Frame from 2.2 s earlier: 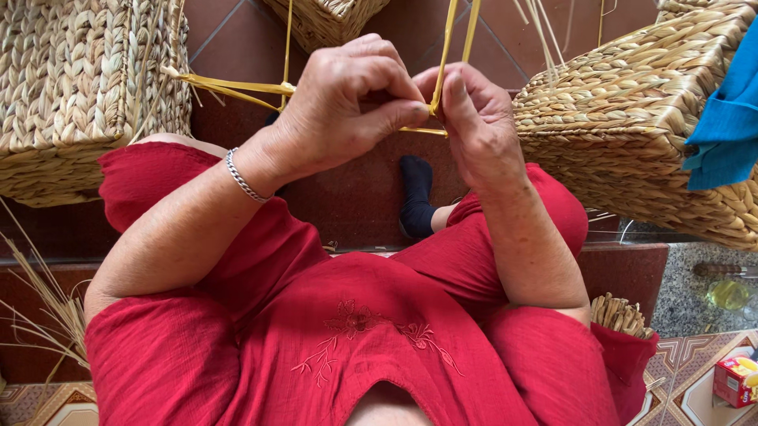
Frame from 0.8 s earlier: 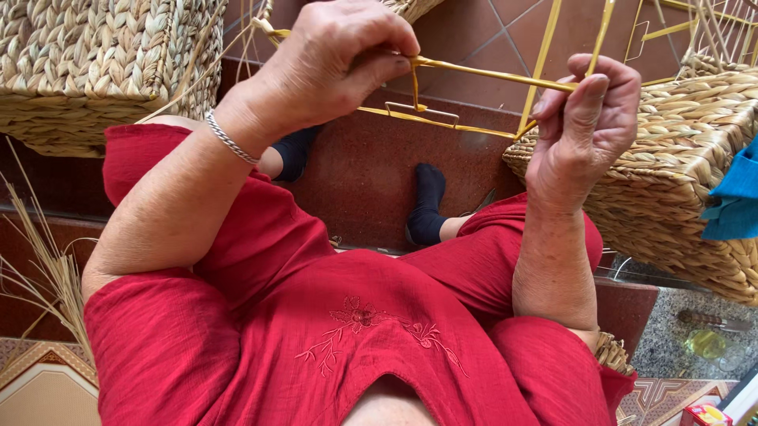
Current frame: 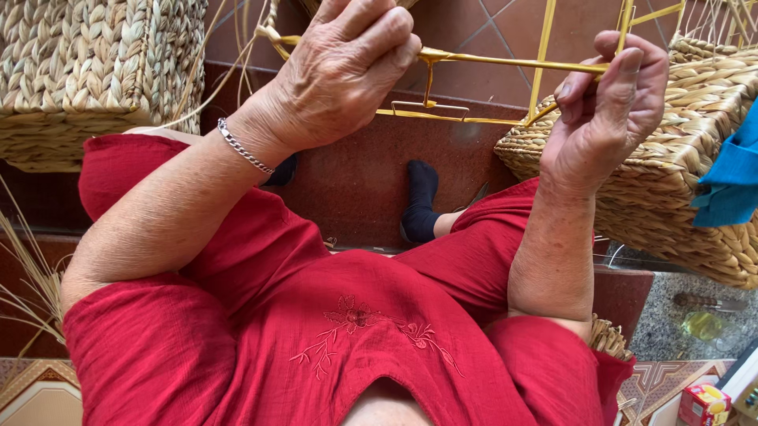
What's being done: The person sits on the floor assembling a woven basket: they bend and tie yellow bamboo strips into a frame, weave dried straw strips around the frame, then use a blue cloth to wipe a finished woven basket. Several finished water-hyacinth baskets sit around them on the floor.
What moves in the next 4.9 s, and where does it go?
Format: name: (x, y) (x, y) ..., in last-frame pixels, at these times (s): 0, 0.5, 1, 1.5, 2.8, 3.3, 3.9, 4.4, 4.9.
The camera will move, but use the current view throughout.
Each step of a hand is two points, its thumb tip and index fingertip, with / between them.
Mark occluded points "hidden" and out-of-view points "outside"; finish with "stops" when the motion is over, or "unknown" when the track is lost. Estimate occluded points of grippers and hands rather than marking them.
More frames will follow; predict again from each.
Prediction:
yellow wire basket frame: (438, 62) (451, 57) (480, 56) (462, 51) (481, 13) (470, 14) (449, 43) (373, 5) outside
left hand: (412, 45)/(409, 36) (452, 7)/(430, 25) (456, 54)/(464, 53) (384, 26)/(370, 32) (399, 11)/outside unknown
right hand: (637, 64)/(609, 62) (646, 59)/(617, 58) (650, 65)/(624, 69) (656, 60)/(628, 61) (678, 45)/(635, 37) (674, 43)/(629, 35) (578, 44)/(536, 2) outside outside

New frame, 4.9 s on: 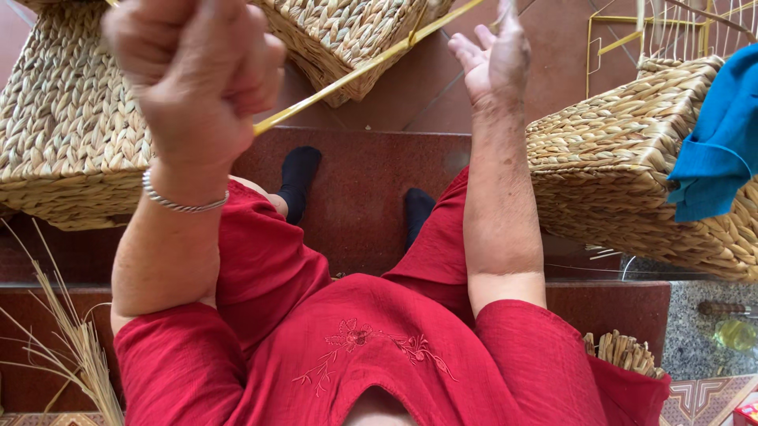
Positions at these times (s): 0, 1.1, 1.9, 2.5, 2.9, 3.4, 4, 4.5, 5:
yellow wire basket frame: (343, 53) (327, 24) (291, 38) (298, 31) (308, 40) (306, 33) (319, 25) (316, 31) (315, 31)
left hand: (213, 7)/(228, 63) (311, 47)/(304, 46) (385, 59)/(382, 63) (389, 50)/(383, 45) (409, 68)/(401, 62) (410, 59)/(404, 57) (429, 78)/(434, 72) (437, 98)/(425, 90) (402, 79)/(393, 77)
right hand: (515, 0)/(508, 5) (525, 7)/(510, 6) (496, 25)/(512, 0) (432, 49)/(424, 49) (502, 29)/(472, 30) (452, 66)/(470, 54) (516, 46)/(541, 23) (525, 34)/(513, 48) (543, 18)/(508, 36)

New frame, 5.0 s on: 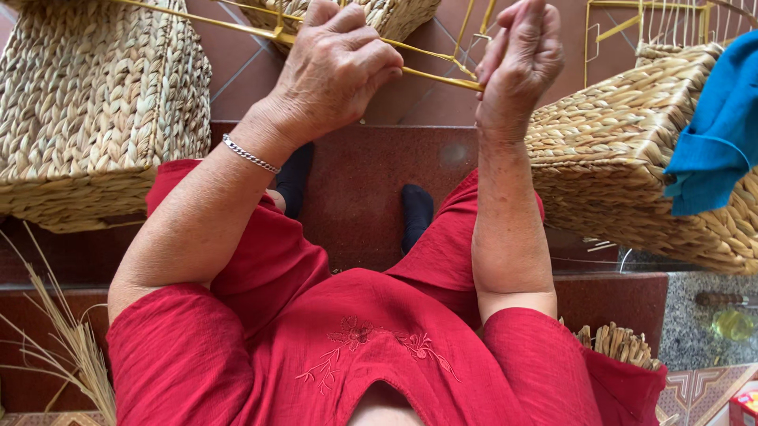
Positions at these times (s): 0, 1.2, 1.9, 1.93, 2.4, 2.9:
yellow wire basket frame: (302, 24) (466, 44) (470, 45) (458, 46) (466, 42) (440, 22)
left hand: (394, 73)/(384, 71) (331, 28)/(323, 23) (335, 66)/(343, 49) (335, 66)/(342, 47) (314, 55)/(320, 20) (271, 2)/outside
right hand: (538, 7)/(502, 26) (594, 73)/(557, 75) (375, 100)/(386, 73) (367, 101)/(379, 70) (324, 57)/outside (362, 33)/(386, 13)

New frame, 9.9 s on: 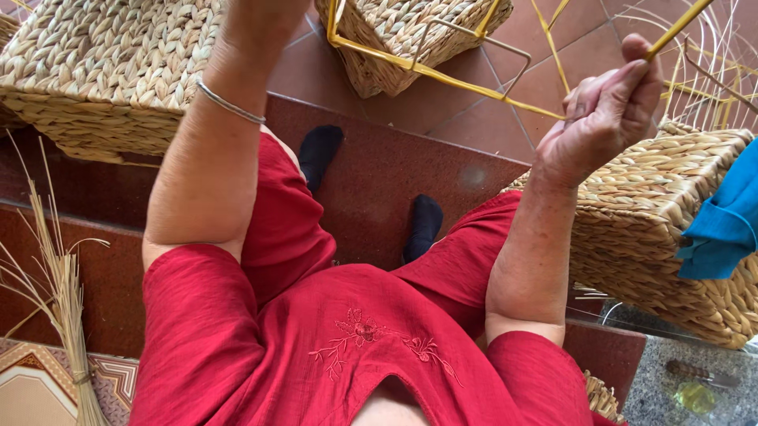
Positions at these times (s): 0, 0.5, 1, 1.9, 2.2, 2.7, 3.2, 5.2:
yellow wire basket frame: (491, 35) (499, 44) (507, 47) (404, 31) (369, 18) (438, 64) (468, 51) (552, 21)
right hand: (640, 69)/(627, 49) (654, 72)/(650, 48) (638, 73)/(632, 49) (549, 86)/(546, 64) (509, 103)/(491, 94) (628, 91)/(581, 102) (635, 69)/(596, 91) (713, 99)/(665, 127)

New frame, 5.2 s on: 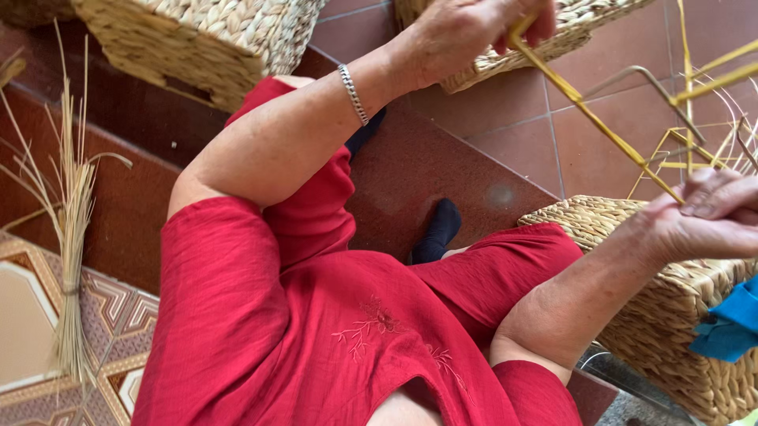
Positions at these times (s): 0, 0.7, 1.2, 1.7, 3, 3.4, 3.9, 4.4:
yellow wire basket frame: (657, 83) (647, 41) (637, 99) (622, 114) (586, 76) (604, 76) (491, 18) (553, 39)
woven water-hyacinth basket: (201, 30) (201, 30) (198, 31) (238, 24) stops
left hand: outside/(546, 24) (480, 34)/(485, 4) (286, 33)/(264, 4) unknown
right hand: outside/(720, 214) outside/(731, 199) outside/(740, 187) outside/(725, 212) (627, 149)/(646, 152) (684, 198)/outside (633, 80)/(620, 57) (710, 122)/(698, 99)

